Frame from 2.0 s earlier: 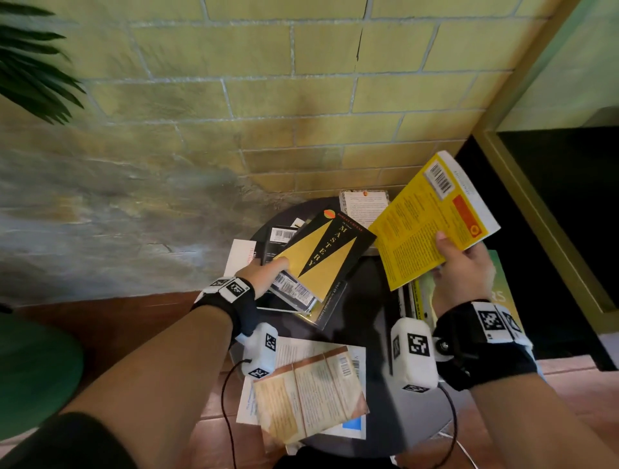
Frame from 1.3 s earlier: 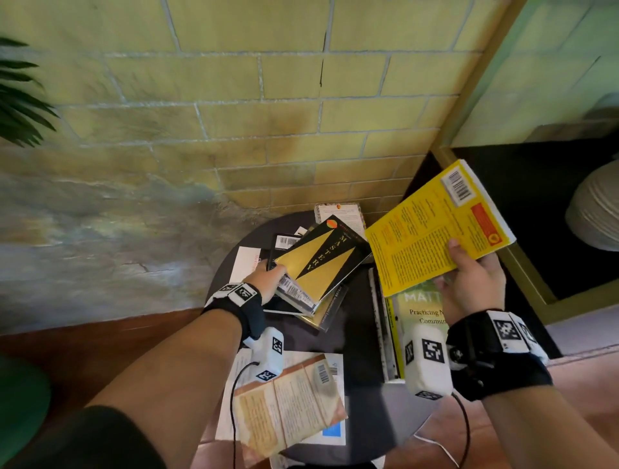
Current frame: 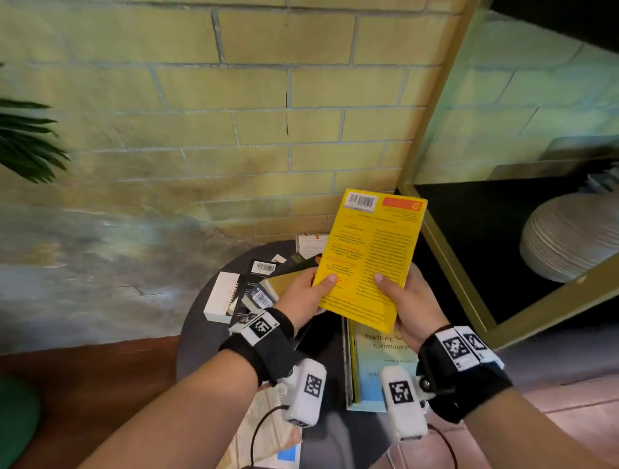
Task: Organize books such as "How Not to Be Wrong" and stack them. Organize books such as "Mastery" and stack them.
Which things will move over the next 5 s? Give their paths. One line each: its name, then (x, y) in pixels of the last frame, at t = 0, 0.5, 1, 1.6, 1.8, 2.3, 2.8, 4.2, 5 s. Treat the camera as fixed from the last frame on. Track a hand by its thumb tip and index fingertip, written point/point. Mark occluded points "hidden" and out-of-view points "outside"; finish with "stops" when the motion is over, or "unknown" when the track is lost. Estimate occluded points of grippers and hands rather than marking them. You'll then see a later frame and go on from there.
yellow book The Power of Habit: (370, 257) (427, 282) (497, 304) (482, 368) (486, 376) (477, 377) (467, 374) (322, 408) (322, 408)
white book How Not to Be Wrong: (287, 453) (287, 453) (287, 453) (287, 453) (287, 453) (287, 453) (287, 453) (287, 453) (283, 415)
tan book Have a Little Faith: (256, 430) (256, 430) (256, 430) (256, 430) (256, 430) (256, 430) (256, 430) (246, 422) (233, 411)
left hand: (333, 272)/(339, 274) (324, 267)/(329, 256) (357, 301)/(342, 262) (387, 361)/(364, 328) (378, 364)/(378, 337) (373, 358)/(374, 336) (389, 365)/(374, 350) (223, 431)/(199, 399) (210, 414)/(193, 403)
right hand: (373, 274)/(376, 258) (403, 267)/(390, 239) (409, 272)/(406, 250) (418, 353)/(427, 308) (417, 357)/(433, 306) (408, 356)/(419, 312) (404, 357)/(411, 337) (286, 405)/(304, 373) (287, 388)/(293, 392)

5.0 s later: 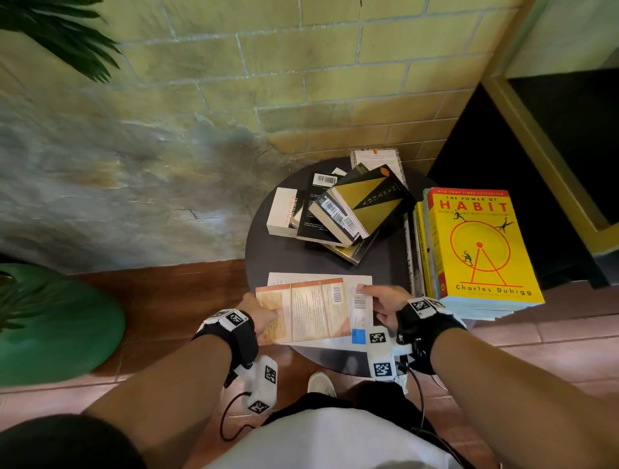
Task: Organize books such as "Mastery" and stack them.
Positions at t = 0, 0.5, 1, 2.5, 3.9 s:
white book How Not to Be Wrong: (353, 314) (356, 286) (415, 206) (473, 213) (517, 236)
tan book Have a Little Faith: (303, 311) (272, 298) (340, 280) (353, 267) (353, 267)
left hand: (282, 312)/(264, 305) (246, 307)/(250, 305) (307, 242)/(315, 263) (420, 220)/(416, 211) (481, 252)/(462, 242)
right hand: (355, 292)/(358, 297) (363, 257)/(377, 246) (427, 171)/(444, 158) (483, 202)/(470, 196) (504, 254)/(499, 237)

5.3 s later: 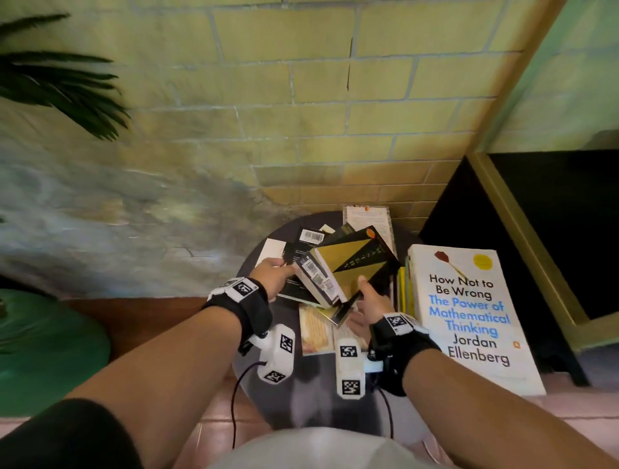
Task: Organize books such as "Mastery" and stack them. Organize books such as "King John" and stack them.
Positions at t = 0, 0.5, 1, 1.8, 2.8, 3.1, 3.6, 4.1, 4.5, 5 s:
black and gold book Mastery: (355, 261) (357, 263) (367, 245) (388, 225) (352, 258) (391, 246) (459, 311) (462, 320) stops
blue book King John: (317, 279) (323, 283) (323, 274) (311, 246) (307, 251) (309, 246) stops
left hand: (299, 268)/(287, 264) (320, 259)/(311, 271) (306, 261)/(309, 265) (295, 274)/(301, 260) (299, 266)/(282, 246) (361, 237)/(368, 237) (436, 304)/(420, 283) (436, 306)/(431, 302) (440, 305)/(430, 299) (474, 333)/(414, 301)
right hand: (353, 273)/(369, 293) (348, 291)/(352, 289) (374, 258)/(373, 253) (399, 235)/(396, 222) (371, 275)/(368, 259) (418, 244)/(421, 236) (479, 325)/(485, 296) (477, 335)/(488, 302) (482, 333)/(510, 292) (474, 336)/(495, 308)

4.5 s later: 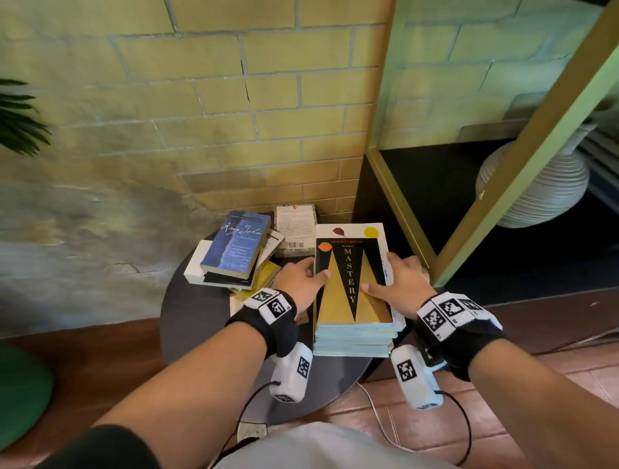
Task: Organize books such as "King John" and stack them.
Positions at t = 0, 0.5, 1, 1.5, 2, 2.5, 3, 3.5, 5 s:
blue book King John: (237, 244) (237, 244) (240, 241) (249, 251) (254, 256) (260, 279) (242, 294) (218, 260) (230, 264)
cream book Think and Grow Rich: (296, 229) (296, 229) (296, 229) (296, 229) (296, 229) (296, 229) (296, 229) (296, 229) (266, 219)
left hand: (329, 267)/(326, 266) (357, 287)/(325, 276) (252, 243)/(248, 249) (212, 249)/(198, 259) (227, 248)/(215, 265) (224, 250)/(197, 266) (225, 264)/(224, 277) (199, 227)/(201, 245) (218, 231)/(217, 243)
right hand: (363, 285)/(388, 253) (358, 290)/(384, 270) (289, 230)/(317, 202) (244, 239)/(271, 247) (234, 248)/(255, 254) (233, 269)/(256, 276) (220, 286)/(234, 274) (259, 245)/(274, 252) (275, 224)/(278, 208)

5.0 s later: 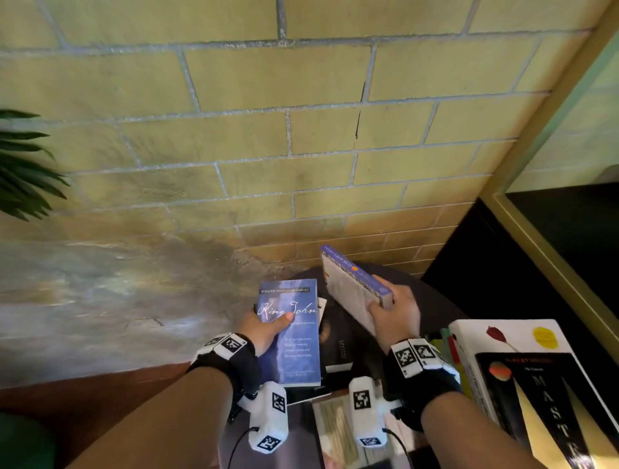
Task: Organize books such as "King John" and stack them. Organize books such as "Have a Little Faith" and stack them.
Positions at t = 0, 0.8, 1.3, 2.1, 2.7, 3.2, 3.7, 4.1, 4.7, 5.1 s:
blue book King John: (289, 332) (290, 331) (290, 331) (287, 333) (268, 342) (272, 344) (268, 347) (259, 357) (286, 357) (272, 345)
cream book Think and Grow Rich: (355, 288) (381, 276) (377, 307) stops
black and white Darwin book with fossil cover: (336, 343) (336, 343) (336, 340) (330, 335) (321, 344) (319, 326) (326, 321) (330, 319) (354, 312) (357, 291)
left hand: (298, 313)/(281, 314) (294, 315)/(287, 313) (296, 315)/(288, 315) (289, 316)/(278, 312) (267, 325)/(269, 346) (266, 327)/(269, 350) (265, 332)/(269, 352) (258, 343)/(264, 359) (299, 325)/(263, 295) (354, 317)/(353, 314)
right hand: (374, 302)/(375, 277) (382, 312)/(372, 283) (350, 344)/(351, 333) (329, 351)/(335, 345) (309, 367)/(320, 358) (314, 341)/(320, 355) (318, 355)/(320, 351) (334, 343)/(346, 325) (389, 288)/(388, 309) (373, 289)/(384, 280)

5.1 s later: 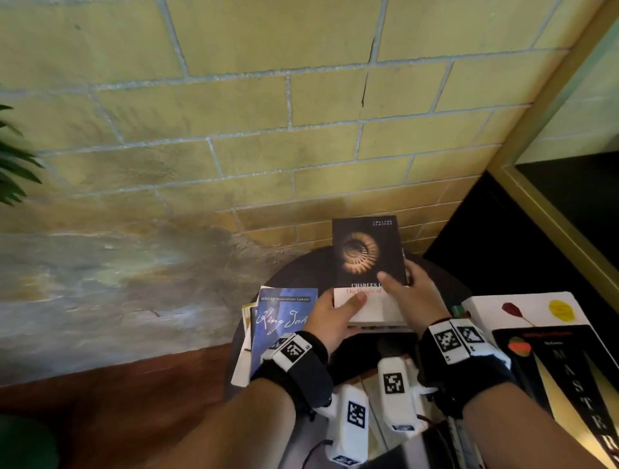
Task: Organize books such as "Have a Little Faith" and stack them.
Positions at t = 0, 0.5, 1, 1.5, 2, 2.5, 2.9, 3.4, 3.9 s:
tan book Have a Little Faith: (377, 416) (377, 416) (377, 416) (377, 416) (377, 416) (357, 413) (364, 422) (338, 416) (301, 406)
black and white Darwin book with fossil cover: (369, 271) (385, 276) (371, 289) (366, 288) (364, 291) (355, 308) stops
left hand: (364, 298)/(362, 295) (375, 306)/(369, 289) (353, 315)/(351, 305) (355, 315)/(351, 303) (355, 301)/(344, 275) (308, 361)/(268, 309) (308, 361)/(259, 310) (310, 348)/(280, 305) (316, 325)/(317, 306)
right hand: (383, 269)/(392, 259) (393, 286)/(402, 271) (379, 297)/(389, 279) (373, 300)/(381, 284) (382, 297)/(402, 278) (350, 444)/(346, 364) (346, 429)/(350, 367) (397, 298)/(369, 313) (349, 339)/(351, 318)

